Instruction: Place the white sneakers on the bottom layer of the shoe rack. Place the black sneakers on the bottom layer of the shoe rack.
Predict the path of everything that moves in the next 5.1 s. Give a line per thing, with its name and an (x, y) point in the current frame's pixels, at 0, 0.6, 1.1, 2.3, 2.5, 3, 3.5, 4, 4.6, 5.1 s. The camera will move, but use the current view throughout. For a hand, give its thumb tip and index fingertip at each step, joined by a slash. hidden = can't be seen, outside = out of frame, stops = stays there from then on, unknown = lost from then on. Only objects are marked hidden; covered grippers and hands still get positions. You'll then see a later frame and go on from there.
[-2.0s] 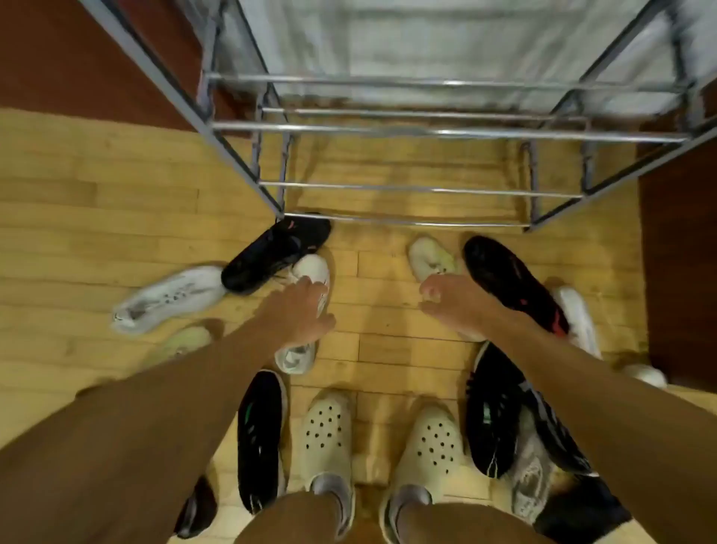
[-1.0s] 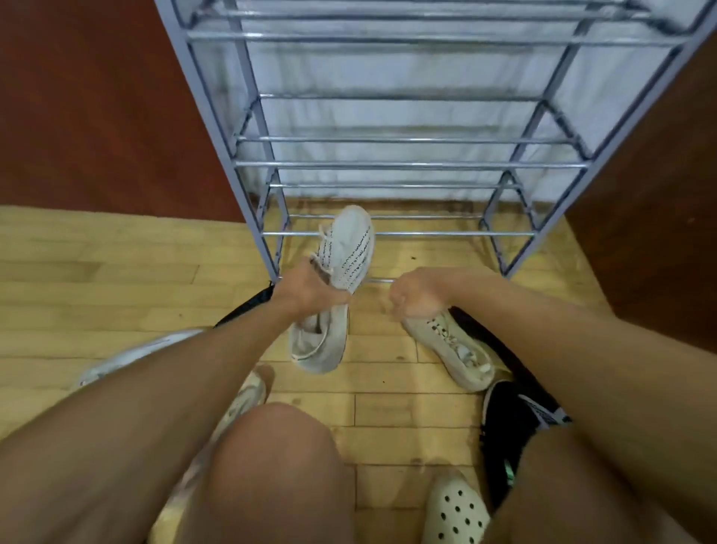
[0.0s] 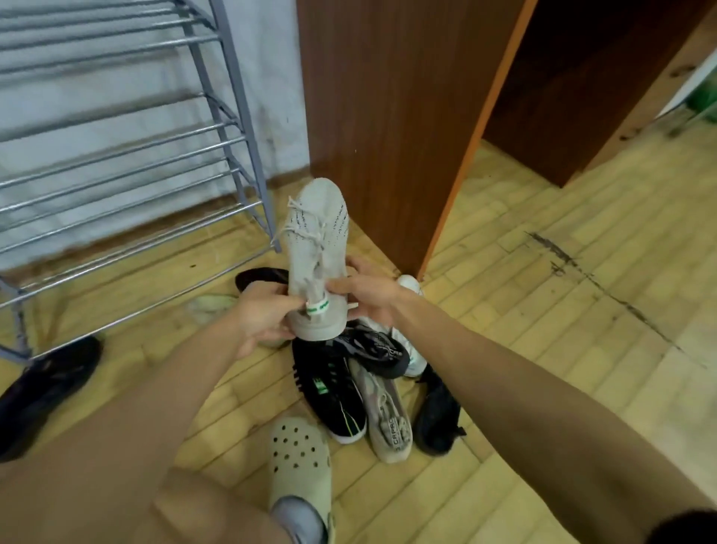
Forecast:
white sneaker with green heel stripe: (317, 258) (317, 320) (303, 337) (172, 253) (91, 291) (73, 357) (69, 313) stops
white sneaker with green heel stripe: (410, 328) (410, 328) (407, 318) (288, 242) (231, 254) (170, 313) (120, 290) (102, 290) stops
black sneaker with orange marks: (45, 389) (45, 389) (45, 389) (45, 389) (45, 389) (45, 389) (45, 389) (45, 389) (45, 389) (62, 415)
left hand: (312, 304)/(309, 301) (305, 365)/(303, 352) (282, 378)/(276, 361) (145, 327)/(140, 305) (69, 348)/(51, 345) (49, 391)/(50, 389) (56, 338)/(50, 333) (35, 337)/(47, 344) outside/(6, 380) (37, 437)/(26, 447)
right hand: (322, 285)/(325, 265) (426, 361)/(429, 363) (414, 353)/(433, 348) (344, 260)/(339, 257) (280, 233)/(280, 240) (200, 288)/(205, 294) (147, 302)/(142, 303) (122, 304)/(120, 310) (124, 321)/(122, 315) (152, 357)/(158, 363)

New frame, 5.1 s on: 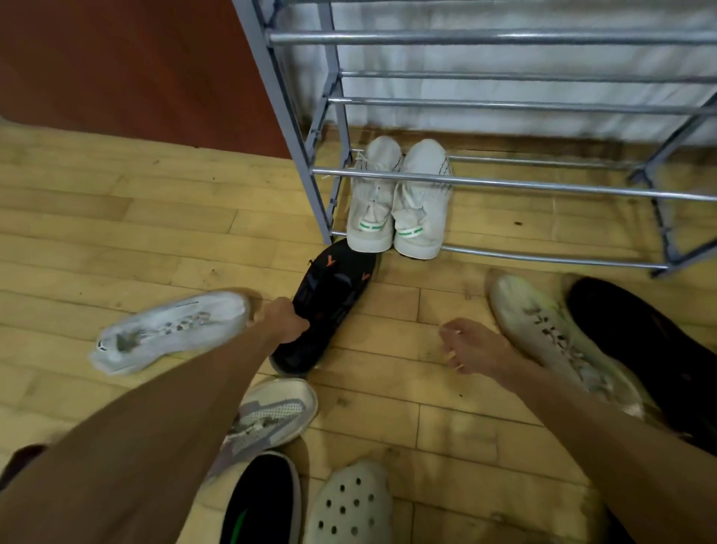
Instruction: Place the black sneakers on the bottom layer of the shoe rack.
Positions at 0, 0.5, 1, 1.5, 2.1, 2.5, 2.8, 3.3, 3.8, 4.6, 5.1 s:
black sneaker with orange marks: (323, 307) (398, 356) outside hidden outside outside outside outside (652, 334) (574, 207) (575, 204)
black sneaker with orange marks: outside outside outside outside outside outside outside outside outside (650, 215) (644, 217)
left hand: (303, 324)/(291, 324) (399, 381)/(376, 371) outside unknown
right hand: (439, 327)/(437, 335) (505, 413)/(502, 411) outside unknown

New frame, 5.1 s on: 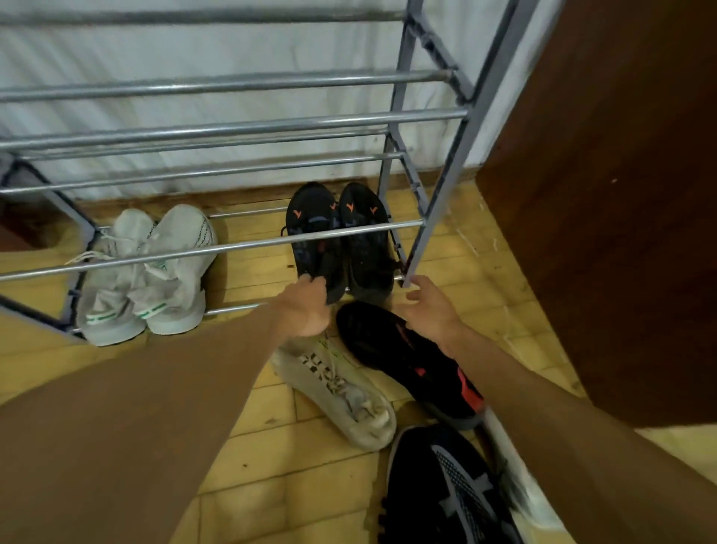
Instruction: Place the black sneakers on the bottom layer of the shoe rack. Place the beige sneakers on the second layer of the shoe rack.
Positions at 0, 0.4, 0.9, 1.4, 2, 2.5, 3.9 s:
beige sneaker with lime accents: (334, 388) (334, 388) (327, 387) (327, 379) (322, 391) outside outside
left hand: (321, 303)/(316, 282) (365, 431)/(358, 431) (308, 483)/(312, 467) (256, 459)/(265, 443) (207, 496)/(198, 497) unknown
right hand: (390, 307)/(402, 283) (477, 435)/(471, 431) (388, 441)/(395, 417) (344, 418)/(379, 400) (393, 427)/(392, 428) unknown

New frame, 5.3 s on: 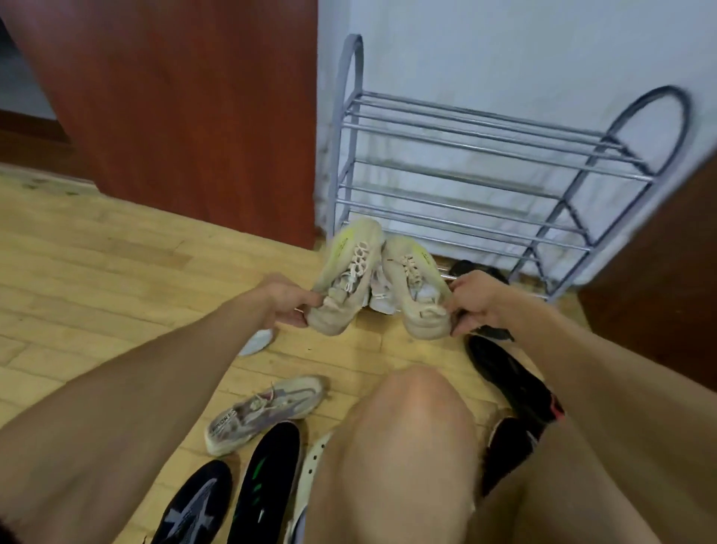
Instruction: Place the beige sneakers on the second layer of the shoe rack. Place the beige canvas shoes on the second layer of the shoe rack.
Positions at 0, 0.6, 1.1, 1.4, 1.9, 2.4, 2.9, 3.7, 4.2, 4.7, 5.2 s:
beige sneaker with lime accents: (417, 286) (421, 247) (403, 240) stops
beige sneaker with lime accents: (346, 276) (372, 238) stops
beige and grey canvas shoe: (264, 414) (264, 414) (264, 414) (264, 414) (264, 414) (264, 414) (272, 418) (317, 325) (512, 243) (612, 349) (549, 415)
left hand: (329, 303)/(316, 308) (372, 250)/(362, 255) (364, 244)/(361, 250) (367, 247)/(357, 238) (281, 302)/(285, 289) (239, 395)/(236, 397) (243, 410)/(224, 404) (309, 338)/(290, 342) (506, 291)/(485, 283) (610, 414)/(591, 391) (541, 468)/(525, 450)
right hand: (442, 318)/(439, 311) (422, 267)/(427, 259) (407, 252)/(407, 247) (409, 258)/(405, 252) (308, 291)/(301, 293) (300, 376)/(296, 376) (336, 390)/(333, 395) (379, 341)/(389, 336) (516, 297)/(518, 285) (624, 419)/(631, 390) outside

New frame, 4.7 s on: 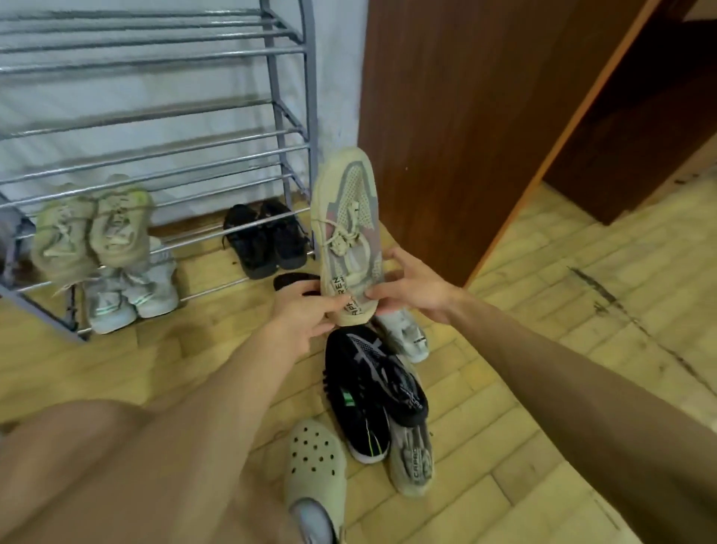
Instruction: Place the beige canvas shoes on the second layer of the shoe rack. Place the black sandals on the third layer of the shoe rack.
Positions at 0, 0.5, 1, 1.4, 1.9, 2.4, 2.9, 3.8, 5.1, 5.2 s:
beige and grey canvas shoe: (347, 236) (332, 321) (338, 298) (355, 285) (289, 290) (240, 225) (236, 193) stops
beige and grey canvas shoe: (410, 449) (410, 449) (426, 444) (473, 384) (365, 296) (292, 226) (270, 180) stops
left hand: (353, 300)/(337, 288) (330, 381)/(321, 370) (346, 346)/(331, 340) (364, 339)/(344, 331) (298, 336)/(289, 334) (248, 247)/(237, 251) (238, 211)/(234, 212) (255, 228)/(255, 226) (317, 364)/(325, 365) (312, 354)/(318, 354)
right hand: (363, 298)/(366, 266) (421, 425)/(440, 428) (432, 453)/(440, 464) (477, 398)/(494, 409) (370, 318)/(373, 327) (303, 236)/(309, 243) (280, 183)/(286, 196) (316, 246)/(318, 237) (407, 396)/(411, 384) (410, 383)/(411, 369)

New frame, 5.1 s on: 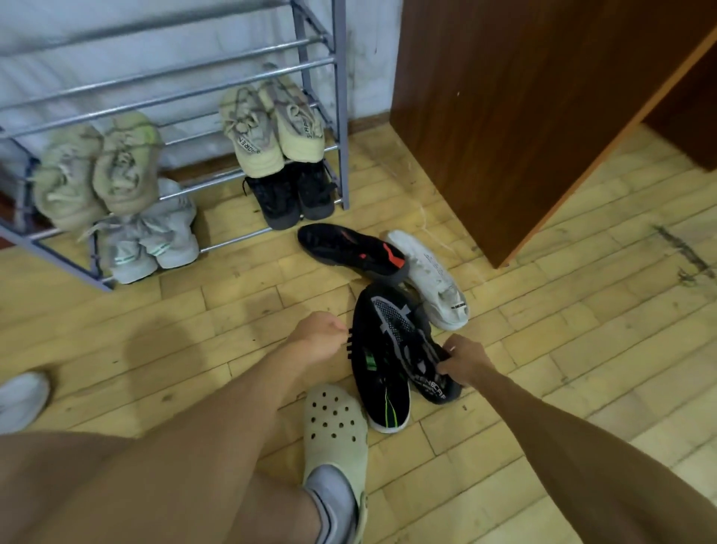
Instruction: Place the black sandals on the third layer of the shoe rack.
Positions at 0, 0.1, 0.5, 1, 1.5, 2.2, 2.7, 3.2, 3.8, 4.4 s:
black sandal shoe with grey mesh: (410, 342) (410, 333) (323, 214) (15, 204) (75, 435) (185, 460) (113, 367) (208, 203) (295, 111) (309, 71)
black sandal shoe with grey mesh: hidden hidden hidden outside outside outside outside outside (45, 40) (199, 3)
left hand: (341, 332)/(350, 332) (335, 322)/(342, 321) (78, 187)/(108, 190) outside outside outside outside outside (118, 120)/(107, 124) (212, 41)/(210, 47)
right hand: (441, 369)/(446, 355) (447, 356)/(448, 340) (373, 224)/(360, 212) outside outside outside outside/(11, 433) (154, 248)/(166, 248) (285, 101)/(283, 83) (302, 28)/(302, 31)

